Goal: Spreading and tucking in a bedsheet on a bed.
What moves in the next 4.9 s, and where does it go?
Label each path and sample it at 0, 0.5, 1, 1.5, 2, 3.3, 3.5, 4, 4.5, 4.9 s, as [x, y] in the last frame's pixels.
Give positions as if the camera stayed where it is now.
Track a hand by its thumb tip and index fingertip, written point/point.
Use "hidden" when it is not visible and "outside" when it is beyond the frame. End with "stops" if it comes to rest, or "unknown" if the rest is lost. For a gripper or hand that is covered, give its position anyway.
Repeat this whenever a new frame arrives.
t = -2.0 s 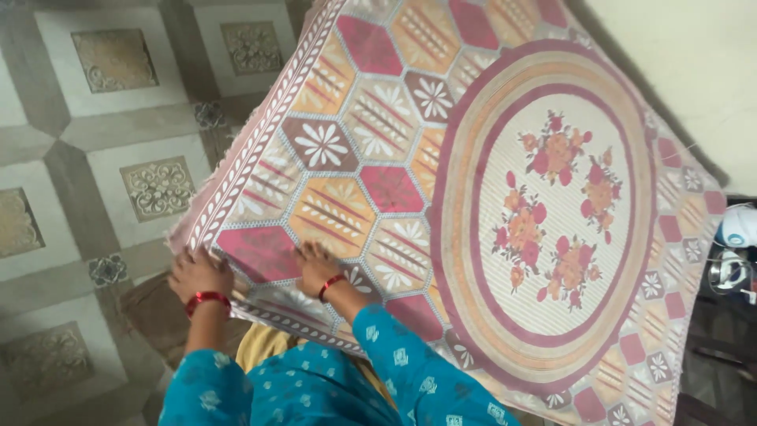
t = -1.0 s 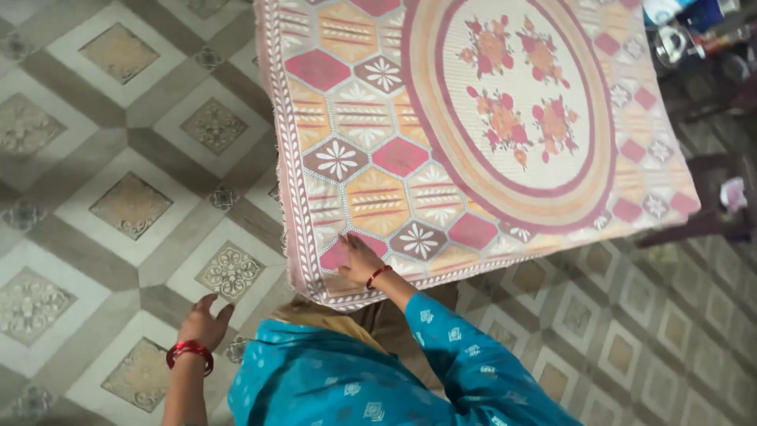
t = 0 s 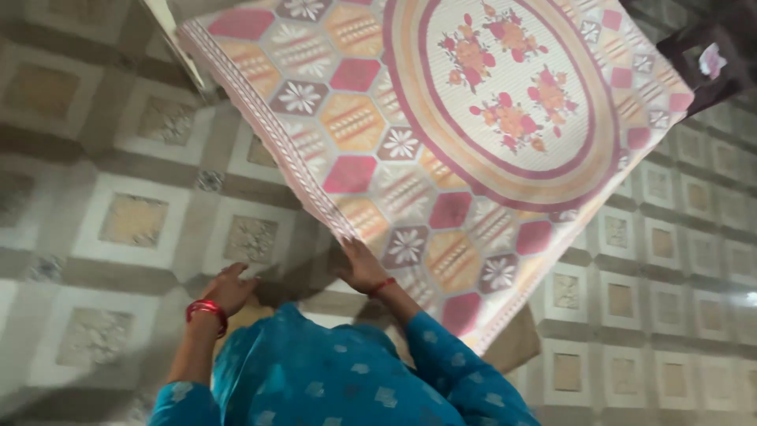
pink and orange patterned bedsheet: [455, 130] [431, 99] [425, 61] [407, 76] [390, 78] [376, 90] [382, 94] [406, 89] [423, 170] [461, 210]
left hand: [256, 281]/[245, 265] [207, 151]/[202, 141] [248, 71]/[245, 63] [231, 49]/[220, 33] [239, 51]/[225, 58] [231, 59]/[244, 44] [232, 69]/[247, 52] [278, 157]/[301, 139] [334, 247]/[360, 238] [381, 292]/[400, 280]
right hand: [336, 272]/[342, 236] [299, 206]/[298, 178] [292, 127]/[303, 107] [259, 95]/[272, 88] [245, 59]/[255, 60] [265, 122]/[281, 110] [258, 128]/[279, 125] [302, 187]/[327, 183] [336, 289]/[357, 294] [393, 338]/[406, 341]

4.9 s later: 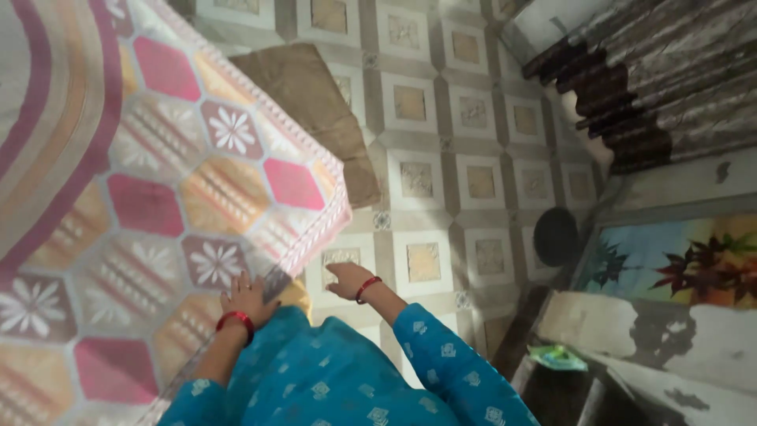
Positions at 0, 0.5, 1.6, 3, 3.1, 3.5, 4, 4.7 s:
pink and orange patterned bedsheet: [136, 213] [135, 149] [102, 38] outside outside outside outside outside
left hand: [278, 302]/[260, 276] [306, 216]/[282, 193] [309, 88]/[273, 83] outside outside outside outside outside
right hand: [328, 286]/[327, 265] [341, 202]/[331, 181] [338, 23]/[319, 7] outside outside outside outside outside

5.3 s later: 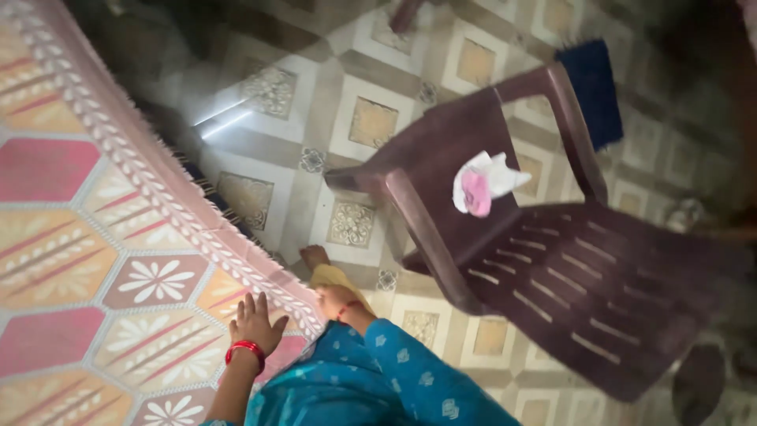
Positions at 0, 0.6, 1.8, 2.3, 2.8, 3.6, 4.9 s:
pink and orange patterned bedsheet: [118, 272] [67, 293] [23, 308] outside outside outside outside
left hand: [286, 320]/[261, 295] [289, 312]/[258, 298] [243, 284]/[220, 284] [218, 243]/[197, 247] [178, 224]/[158, 230] [79, 114]/[65, 125] outside
right hand: [316, 305]/[320, 303] [259, 253]/[276, 234] [217, 199]/[234, 192] [187, 180]/[200, 174] [174, 132]/[193, 133] [82, 23]/[99, 23] outside

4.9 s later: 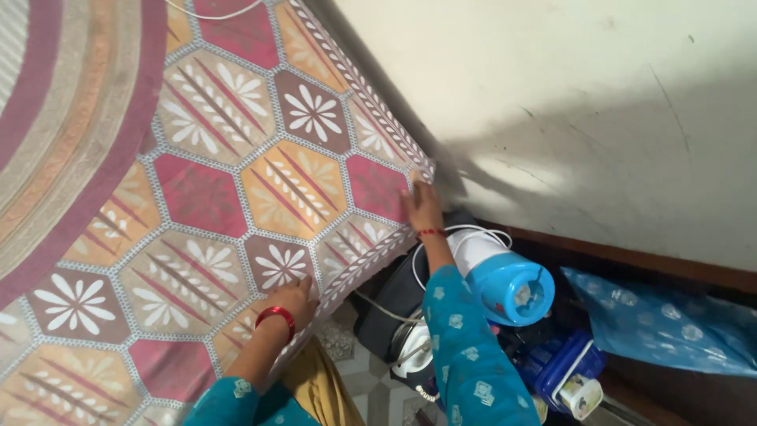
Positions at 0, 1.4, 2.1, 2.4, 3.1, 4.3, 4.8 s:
pink and orange patterned bedsheet: [189, 195] [128, 213] [110, 300] [120, 336] [134, 336] [74, 419] outside
left hand: [316, 303]/[308, 281] [294, 309]/[285, 285] outside outside outside outside outside
right hand: [409, 193]/[420, 181] [395, 176]/[410, 158] [322, 295]/[346, 279] [244, 402]/[247, 395] [265, 387]/[269, 390] outside outside

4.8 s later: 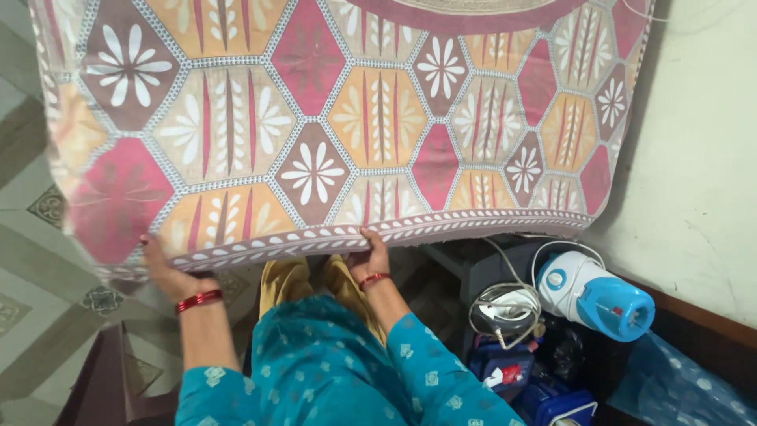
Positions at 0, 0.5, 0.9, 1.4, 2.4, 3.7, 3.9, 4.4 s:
pink and orange patterned bedsheet: [337, 124] [339, 132] [336, 132] [347, 115] [350, 122] [409, 149] [396, 146] [417, 153]
left hand: [150, 237]/[155, 226] [148, 283]/[146, 283] [147, 288]/[149, 292] [154, 284]/[157, 283] [160, 247]/[177, 246] [352, 259]/[348, 259] [346, 260]/[338, 260] [391, 212]/[392, 210]
right hand: [363, 230]/[358, 228] [359, 236]/[353, 250] [355, 258]/[357, 278] [357, 258]/[356, 270] [371, 228]/[365, 232] [457, 236]/[456, 238] [446, 257]/[446, 261] [440, 216]/[436, 215]

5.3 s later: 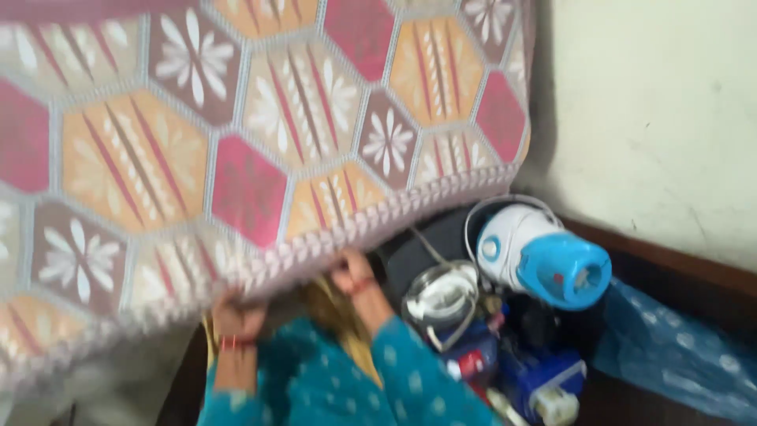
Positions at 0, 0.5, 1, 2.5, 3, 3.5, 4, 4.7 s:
pink and orange patterned bedsheet: [254, 142] [256, 156] [295, 139] [347, 130] [361, 122] [375, 97] [383, 96] [297, 51]
left hand: [238, 309]/[233, 282] [239, 303]/[243, 300] [305, 261]/[311, 261] [379, 224]/[383, 229] [442, 247]/[434, 236] [419, 246]/[424, 242] [422, 250]/[422, 244] [401, 247]/[415, 226]
right hand: [335, 265]/[337, 250] [330, 272]/[330, 270] [399, 227]/[396, 223] [425, 222]/[426, 218] [474, 214]/[464, 219] [486, 215]/[489, 220] [502, 199]/[485, 189] [506, 191]/[508, 202]

